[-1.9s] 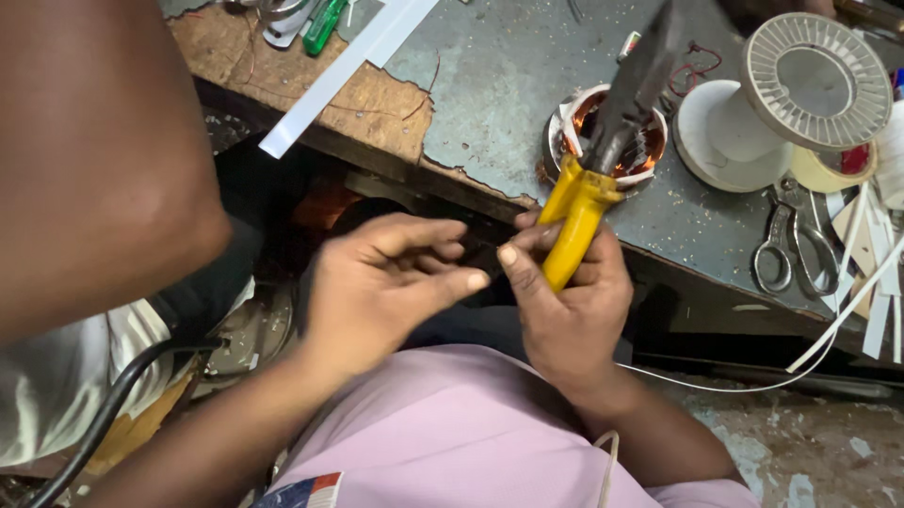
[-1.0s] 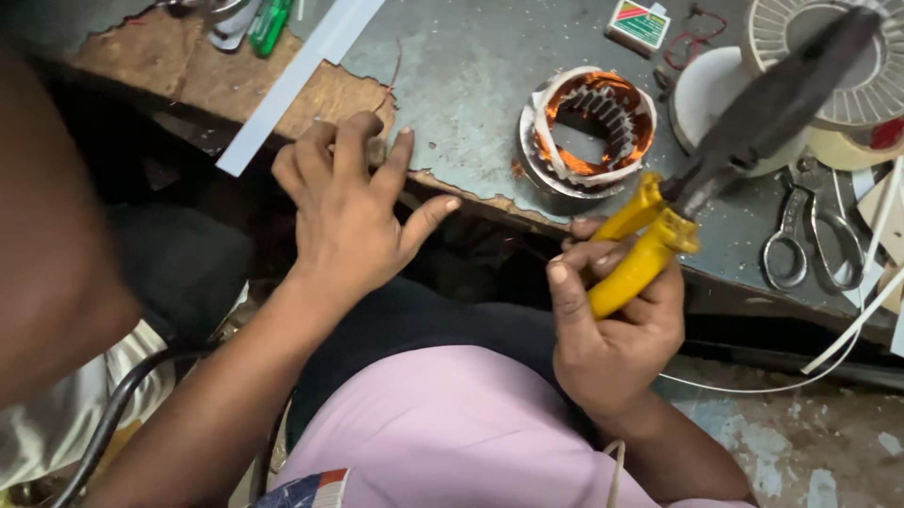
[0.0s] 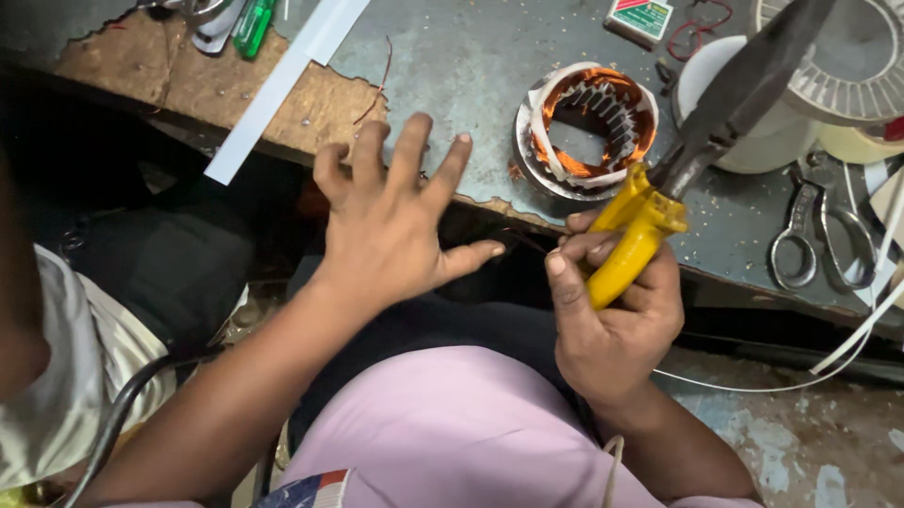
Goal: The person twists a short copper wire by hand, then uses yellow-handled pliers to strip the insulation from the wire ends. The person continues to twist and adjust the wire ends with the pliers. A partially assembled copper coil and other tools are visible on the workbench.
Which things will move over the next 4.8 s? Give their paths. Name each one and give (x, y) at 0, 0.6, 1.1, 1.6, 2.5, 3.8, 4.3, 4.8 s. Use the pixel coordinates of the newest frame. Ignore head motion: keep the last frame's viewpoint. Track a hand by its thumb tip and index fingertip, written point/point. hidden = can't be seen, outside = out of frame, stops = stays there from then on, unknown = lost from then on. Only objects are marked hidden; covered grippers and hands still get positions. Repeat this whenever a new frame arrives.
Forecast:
yellow-handled pliers: (664, 190) (611, 184) (614, 193) (587, 288) (585, 294) (597, 296) (581, 243) (597, 262)
short copper wire: (528, 241) (491, 246) (504, 244) (498, 298) (522, 326) (539, 329) (491, 219) (502, 293)
left hand: (498, 242)/(459, 139) (502, 270)/(506, 260) (488, 240)/(492, 233) (463, 309)/(486, 310) (474, 362)/(490, 351) (480, 362)/(498, 355) (434, 262)/(436, 247) (474, 299)/(485, 300)
right hand: (558, 260)/(597, 256) (519, 267)/(549, 255) (517, 273)/(556, 262) (578, 311)/(572, 303) (583, 294)/(597, 292) (580, 298)/(604, 291) (596, 279)/(596, 264) (586, 280)/(588, 271)

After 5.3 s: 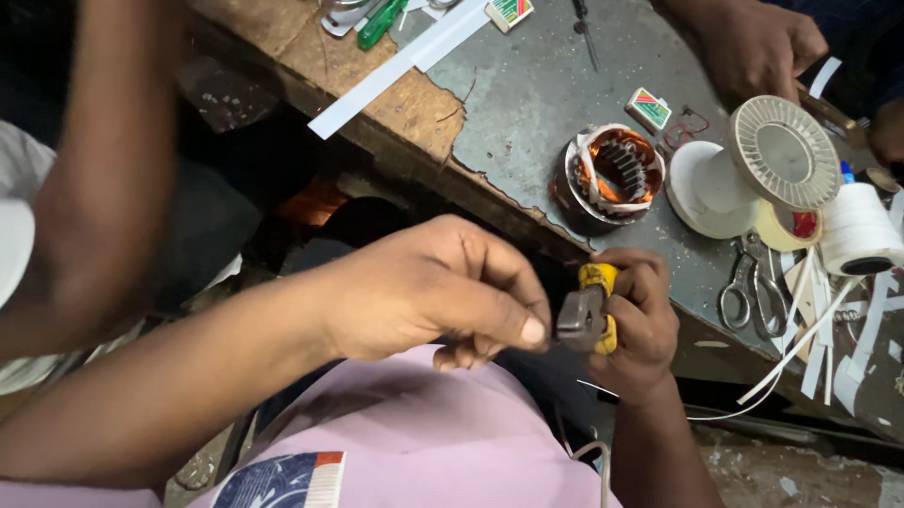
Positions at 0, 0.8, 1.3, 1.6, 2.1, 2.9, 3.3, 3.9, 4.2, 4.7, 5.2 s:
yellow-handled pliers: (590, 313) (587, 316) (590, 315) (590, 313) (587, 309) (593, 292) (569, 295) (581, 306) (585, 308) (586, 308) (570, 294)
short copper wire: (555, 337) (555, 335) (557, 329) (556, 326) (554, 314) (557, 271) (546, 271) (555, 311) (556, 319) (557, 320) (547, 279)
left hand: (532, 332)/(533, 343) (534, 323)/(535, 335) (538, 321)/(538, 332) (536, 316)/(535, 327) (533, 311)/(535, 320) (529, 282)/(528, 267) (529, 276)/(529, 266) (527, 300)/(536, 311) (524, 305)/(535, 319) (527, 311)/(537, 320) (527, 282)/(533, 266)
right hand: (565, 309)/(599, 315) (555, 316)/(595, 317) (568, 308)/(598, 316) (567, 307)/(597, 313) (567, 301)/(590, 304) (575, 303)/(581, 297) (558, 305)/(566, 303) (552, 304)/(565, 303) (556, 307)/(573, 299) (556, 308)/(574, 302) (555, 308)/(558, 301)

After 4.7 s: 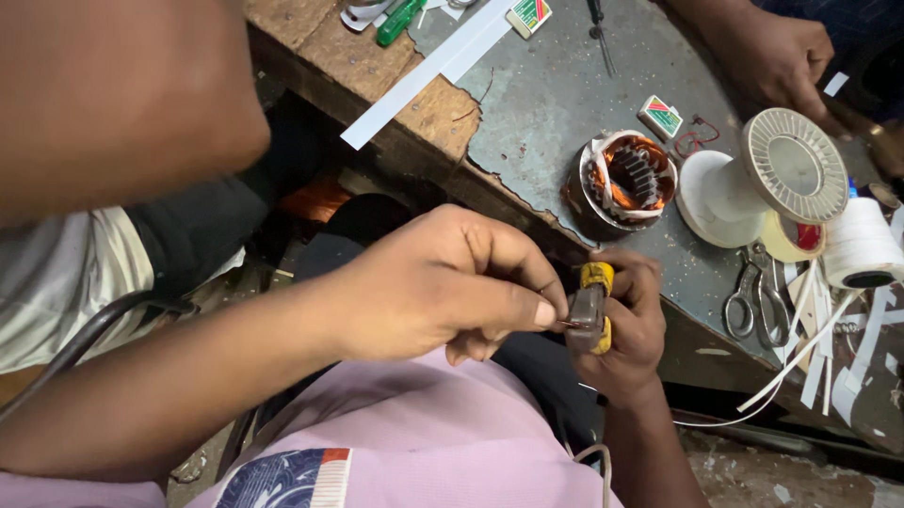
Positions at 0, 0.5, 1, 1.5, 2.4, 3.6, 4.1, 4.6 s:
yellow-handled pliers: (592, 312) (575, 298) (552, 290) (573, 278) (583, 281) (511, 108) stops
short copper wire: (565, 323) (556, 282) (535, 244) (530, 220) (553, 113) stops
short copper wire: (479, 103) (479, 103) (479, 103) (479, 103) (448, 110) (477, 190) (482, 217) (495, 229)
left hand: (539, 313)/(547, 322) (540, 285)/(546, 269) (525, 255)/(527, 232) (497, 232)/(491, 222) (435, 118)/(426, 103) (464, 193)/(452, 191) (480, 233)/(461, 222) (458, 252)/(439, 269)
right hand: (560, 311)/(579, 306) (559, 311)/(563, 304) (538, 317)/(542, 308) (554, 302)/(561, 300) (541, 334)/(550, 321) (492, 207)/(500, 174) (490, 221)/(497, 227) (553, 198)/(549, 201)

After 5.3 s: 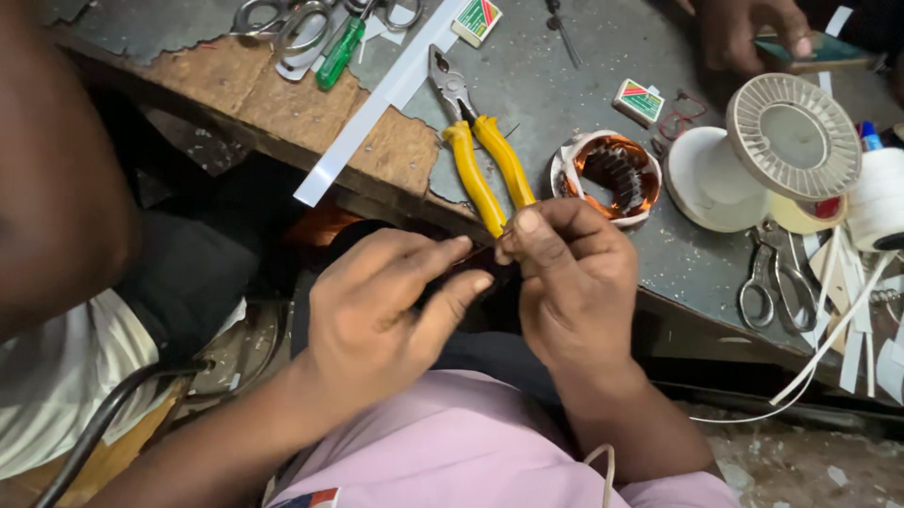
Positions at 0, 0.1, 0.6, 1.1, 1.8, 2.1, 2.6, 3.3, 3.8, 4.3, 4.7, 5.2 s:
short copper wire: (480, 251) (482, 250) (491, 244) (473, 260) (483, 257) (477, 253) (460, 259) (458, 262) (456, 269) (450, 261) (448, 277) (446, 251)
left hand: (474, 272)/(464, 244) (467, 271)/(459, 247) (460, 278)/(454, 260) (452, 281)/(450, 271) (460, 274)/(450, 254) (467, 269)/(463, 250) (451, 240)/(449, 223) (425, 219)/(429, 203) (454, 258)/(454, 256) (402, 207)/(406, 205) (452, 260)/(446, 262) (337, 167)/(345, 164)
right hand: (533, 222)/(527, 221) (539, 226)/(531, 223) (480, 264)/(483, 259) (495, 251)/(496, 254) (562, 212)/(565, 213) (491, 268)/(494, 234) (469, 292)/(473, 290) (475, 298)/(483, 303) (469, 296)/(475, 299) (472, 298)/(475, 302) (465, 292)/(467, 296) (461, 289)/(463, 296)

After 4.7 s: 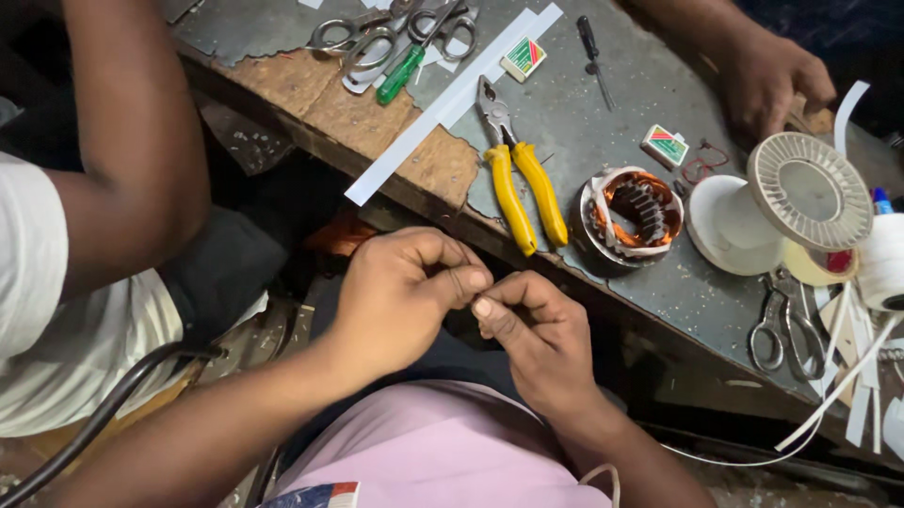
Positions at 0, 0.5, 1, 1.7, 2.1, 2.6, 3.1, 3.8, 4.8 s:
yellow-handled pliers: (510, 152) (510, 152) (510, 152) (557, 113) (525, 303) (522, 316) (529, 320) (534, 325) (520, 315)
short copper wire: (473, 286) (471, 264) (473, 233) (432, 265) (461, 282) (488, 315) (504, 331) (510, 332) (483, 276)
left hand: (477, 273)/(470, 274) (384, 173)/(390, 172) (446, 244)/(451, 221) (435, 248)/(446, 247) (446, 272)/(458, 277) (464, 314)/(472, 316) (476, 330)/(487, 328) (483, 338)/(490, 337) (461, 282)/(464, 271)
right hand: (483, 307)/(485, 312) (479, 304)/(480, 311) (493, 265)/(510, 242) (570, 185)/(570, 184) (521, 350)/(506, 337) (533, 339)/(510, 324) (522, 331)/(522, 325) (522, 328)/(536, 333) (529, 361)/(521, 345)

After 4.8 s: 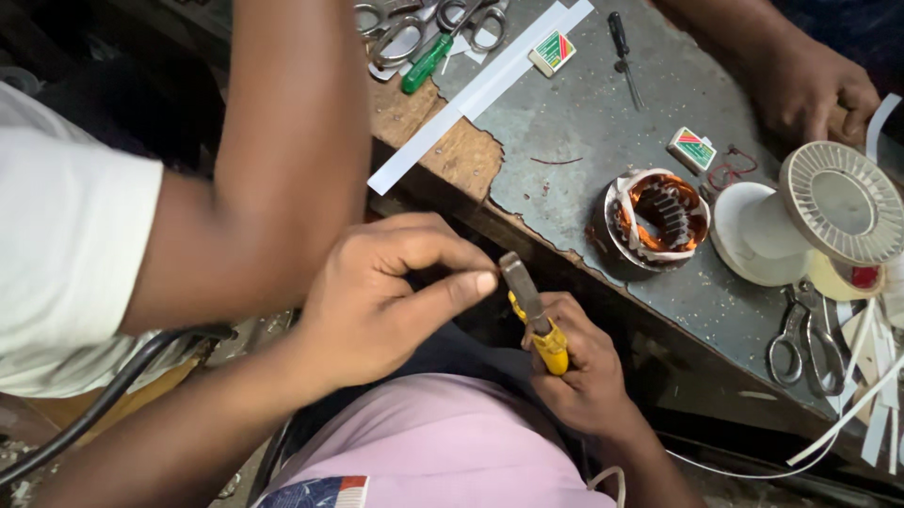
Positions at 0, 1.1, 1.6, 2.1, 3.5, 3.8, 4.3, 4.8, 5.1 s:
yellow-handled pliers: (534, 313) (560, 295) (567, 278) (537, 205) (522, 123) (522, 123) (493, 118) stops
short copper wire: (499, 272) (495, 243) (487, 228) (470, 223) (484, 261) (455, 235) (441, 236) stops
left hand: (479, 277)/(482, 267) (453, 264)/(455, 252) (441, 251)/(440, 240) (442, 244)/(438, 235) (463, 283)/(438, 298) (429, 284)/(414, 304) (415, 279)/(398, 298) stops
right hand: (538, 360)/(531, 343) (550, 346)/(557, 341) (557, 342)/(562, 330) (531, 271)/(552, 257) (518, 236)/(521, 232) (581, 185)/(606, 172) (467, 207)/(507, 187) (545, 164)/(541, 171) (607, 122)/(614, 112)

